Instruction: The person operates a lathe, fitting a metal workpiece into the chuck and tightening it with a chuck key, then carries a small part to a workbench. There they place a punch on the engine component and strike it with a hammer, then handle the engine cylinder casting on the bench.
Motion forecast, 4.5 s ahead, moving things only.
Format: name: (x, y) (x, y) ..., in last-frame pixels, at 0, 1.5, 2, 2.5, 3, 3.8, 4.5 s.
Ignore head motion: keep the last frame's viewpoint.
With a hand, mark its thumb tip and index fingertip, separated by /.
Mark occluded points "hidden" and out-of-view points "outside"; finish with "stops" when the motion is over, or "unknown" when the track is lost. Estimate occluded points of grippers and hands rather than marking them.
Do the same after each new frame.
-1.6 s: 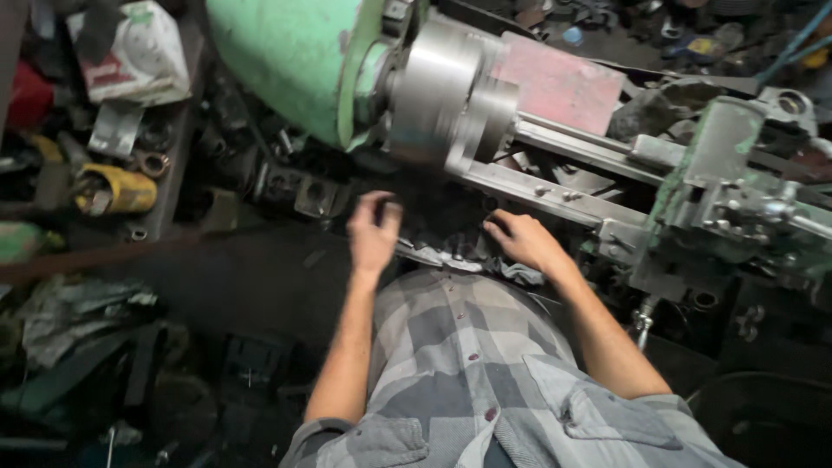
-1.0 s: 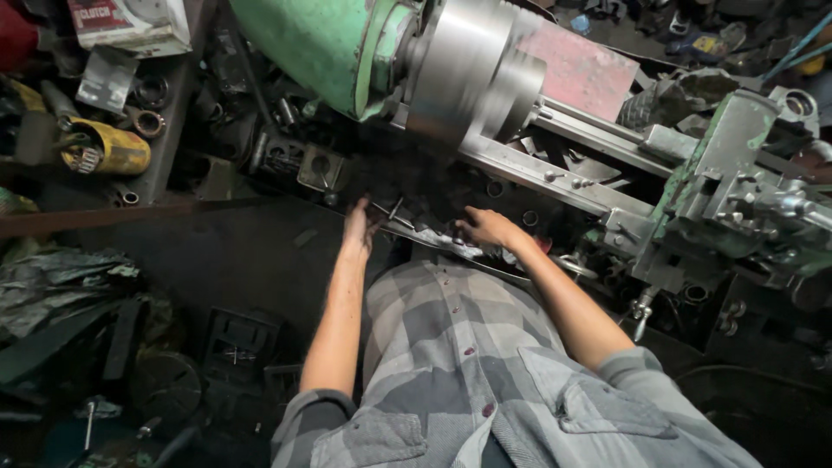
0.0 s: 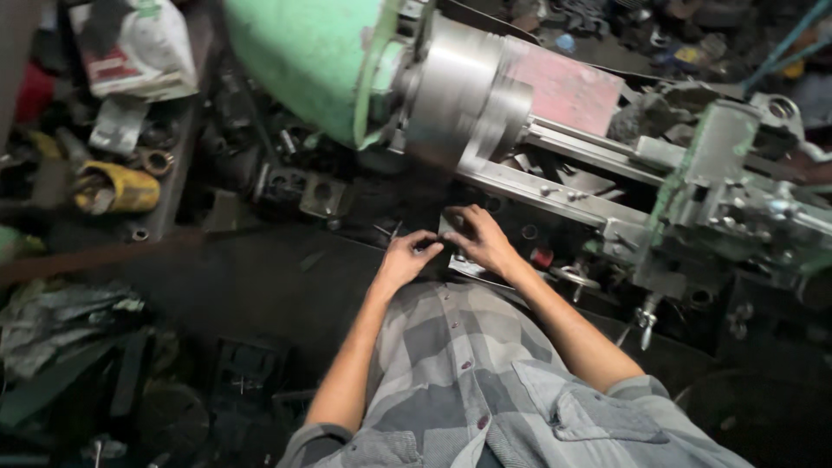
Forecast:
T-handle chuck key: (391, 234) (391, 234) (391, 234) (391, 234) (391, 234) (391, 234) (449, 201)
dark strip of emery cloth: (450, 227) (526, 166) (525, 164) (528, 164) (535, 171) (445, 216) hidden
left hand: (446, 242)/(440, 231) (350, 172)/(313, 157) (355, 172)/(306, 152) (357, 166)/(307, 147) (365, 176)/(311, 154) (308, 157)/(301, 153) (290, 154)/(283, 144)
right hand: (438, 230)/(441, 204) (534, 144)/(534, 134) (534, 140)/(535, 133) (533, 136)/(533, 127) (541, 137)/(543, 130) (431, 196)/(425, 204) (385, 244)/(370, 226)

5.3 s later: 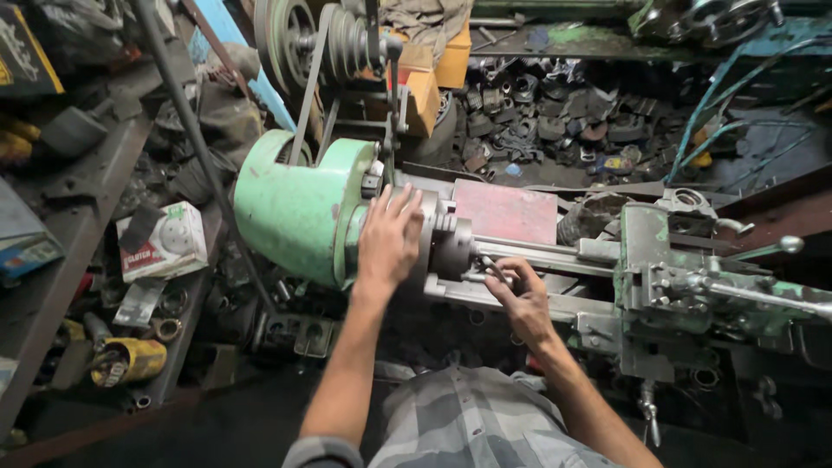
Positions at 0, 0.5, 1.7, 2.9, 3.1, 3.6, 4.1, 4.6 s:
T-handle chuck key: (495, 270) (485, 246) (472, 246) (467, 278) (464, 345) (438, 353) (414, 361) (414, 361)
steel lathe chuck: (426, 243) (418, 243) (417, 225) (429, 243) stops
small metal valve guide: (476, 257) (476, 257) (476, 257) (476, 257) (500, 271) (501, 304) (514, 338) (543, 362)
left hand: (420, 216)/(417, 196) (421, 182)/(417, 170) (457, 246)/(449, 237) (468, 286)/(458, 278) (455, 347)/(452, 339) (477, 339)/(472, 316) (493, 341)/(488, 343) (517, 361)/(508, 362)
right hand: (489, 283)/(494, 274) (480, 256)/(485, 246) (488, 261)/(483, 225) (507, 263)/(504, 250) (498, 275)/(494, 266) (503, 301)/(492, 292) (525, 334)/(519, 323) (545, 357)/(539, 343)

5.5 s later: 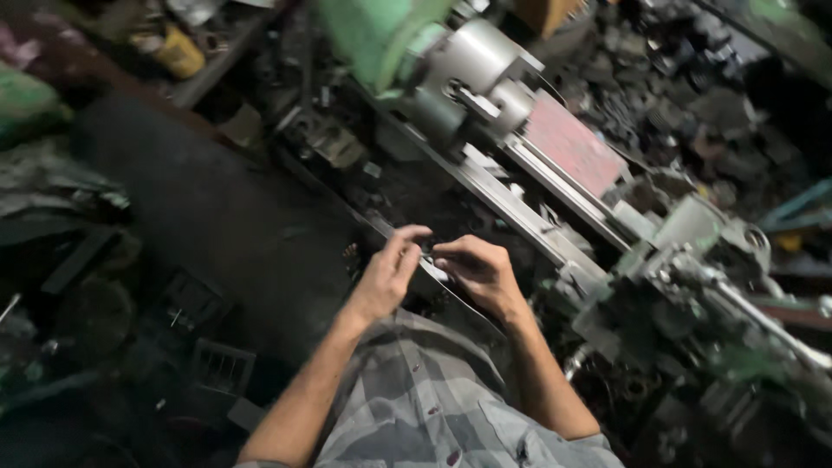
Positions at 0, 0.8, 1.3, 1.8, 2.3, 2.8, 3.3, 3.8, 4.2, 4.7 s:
small metal valve guide: (428, 250) (120, 270) outside outside outside outside outside outside outside outside
left hand: (417, 248)/(424, 230) (178, 286)/(190, 263) outside outside outside outside outside outside outside outside
right hand: (438, 265)/(437, 253) (175, 296)/(170, 282) outside outside outside outside outside outside outside outside

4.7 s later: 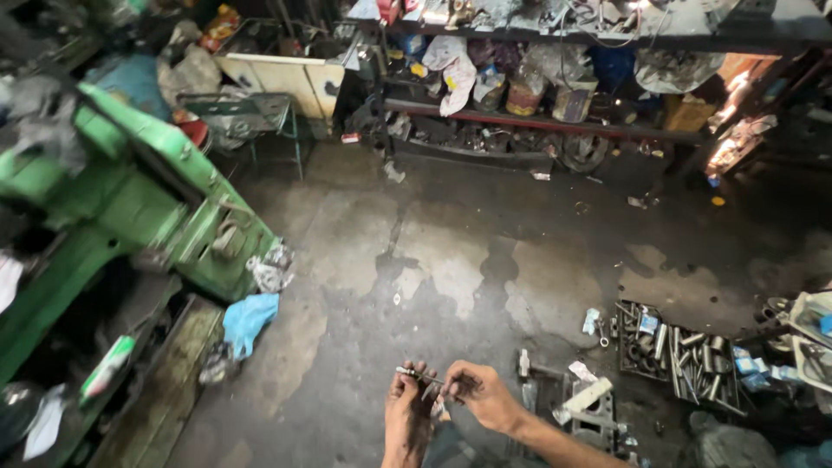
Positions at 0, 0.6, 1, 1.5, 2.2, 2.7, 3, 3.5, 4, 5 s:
small metal valve guide: (407, 372) (466, 199) (483, 113) (485, 43) outside hidden hidden hidden hidden hidden
thin steel engine valve: (433, 381) (477, 210) (492, 122) (493, 57) (519, 23) (554, 12) outside outside hidden hidden
brownish cylinder head with intake pipe: hidden (469, 9) (469, 9) (469, 9) (469, 9) (474, 8) (474, 10) (494, 12) (497, 11) (503, 7)
left hand: (407, 375)/(416, 365) (466, 198)/(472, 207) (481, 107)/(490, 115) (480, 38)/(495, 44) outside (487, 18)/(468, 10) (482, 17)/(468, 6) (493, 12)/(500, 7) (497, 23)/(494, 9) (501, 16)/(502, 2)
right hand: (451, 388)/(451, 390) (481, 213)/(477, 219) (491, 126)/(490, 126) (491, 61)/(497, 53) (520, 25)/(517, 22) (553, 13)/(552, 11) outside outside outside (517, 6)/(518, 5)

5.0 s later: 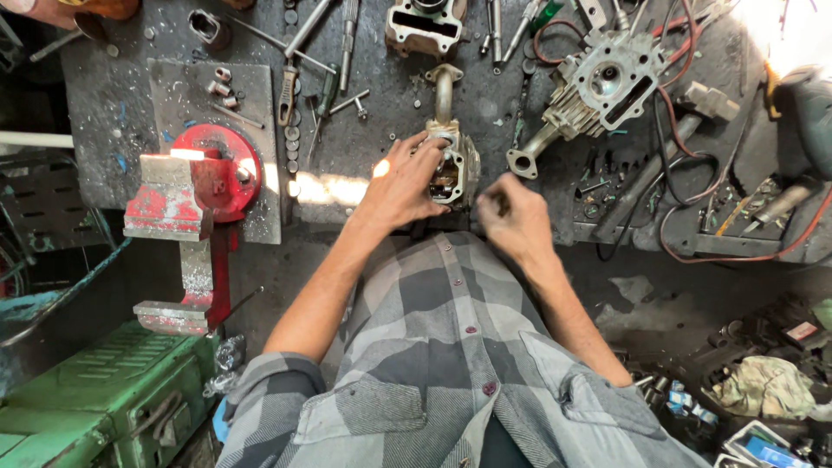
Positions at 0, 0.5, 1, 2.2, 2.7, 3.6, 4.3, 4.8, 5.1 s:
small metal valve guide: hidden (389, 150) (345, 170) hidden hidden (554, 142) (552, 126) hidden hidden
steel punch: hidden hidden (499, 213) (509, 187) (550, 220) hidden hidden (628, 236) (615, 207)
left hand: (442, 211)/(442, 156) (421, 157)/(397, 147) (379, 166)/(369, 161) (465, 130)/(458, 99) (478, 114)/(478, 71) (564, 176)/(573, 159) (566, 156)/(556, 139) (434, 205)/(447, 139) (426, 198)/(431, 137)
right hand: (481, 200)/(486, 193) (429, 246)/(408, 228) (517, 216)/(513, 203) (494, 185)/(497, 177) (534, 213)/(536, 204) (488, 349)/(478, 350) (767, 306)/(773, 296) (643, 237)/(649, 237) (633, 200)/(638, 198)

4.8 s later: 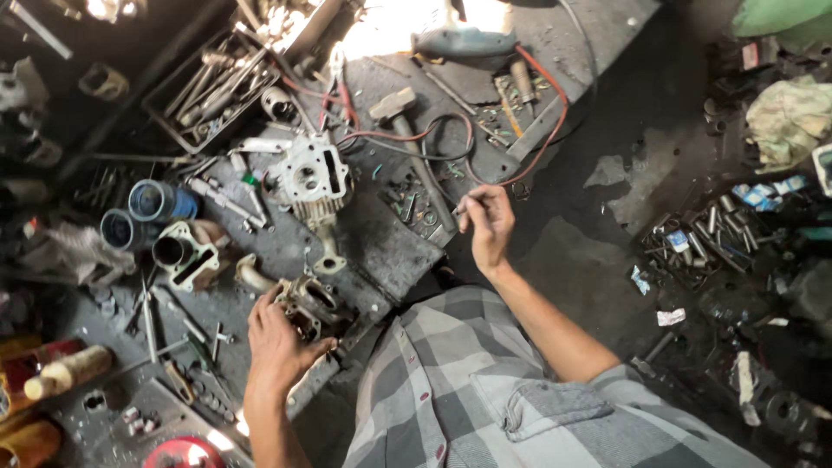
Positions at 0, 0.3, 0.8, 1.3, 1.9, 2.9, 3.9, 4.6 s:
small metal valve guide: hidden hidden hidden hidden (270, 323) (273, 312) (268, 307) (249, 302)
steel punch: (464, 212) (418, 219) (364, 257) (339, 277) (291, 301) (282, 304) (281, 296) (245, 294)
brownish cylinder head with intake pipe: (309, 316) (305, 313) (311, 314) (307, 321) (284, 325) stops
left hand: (331, 341)/(285, 301) (329, 337)/(282, 306) (333, 340)/(295, 312) (335, 340)/(290, 319) (241, 346)/(266, 313) (171, 397)/(154, 402) (161, 370)/(160, 371) (248, 314)/(253, 309)
right hand: (473, 202)/(475, 198) (420, 204)/(421, 200) (360, 242)/(359, 240) (331, 268)/(328, 266) (282, 312)/(278, 309) (279, 314)/(271, 309) (274, 311)/(270, 298) (246, 309)/(236, 290)

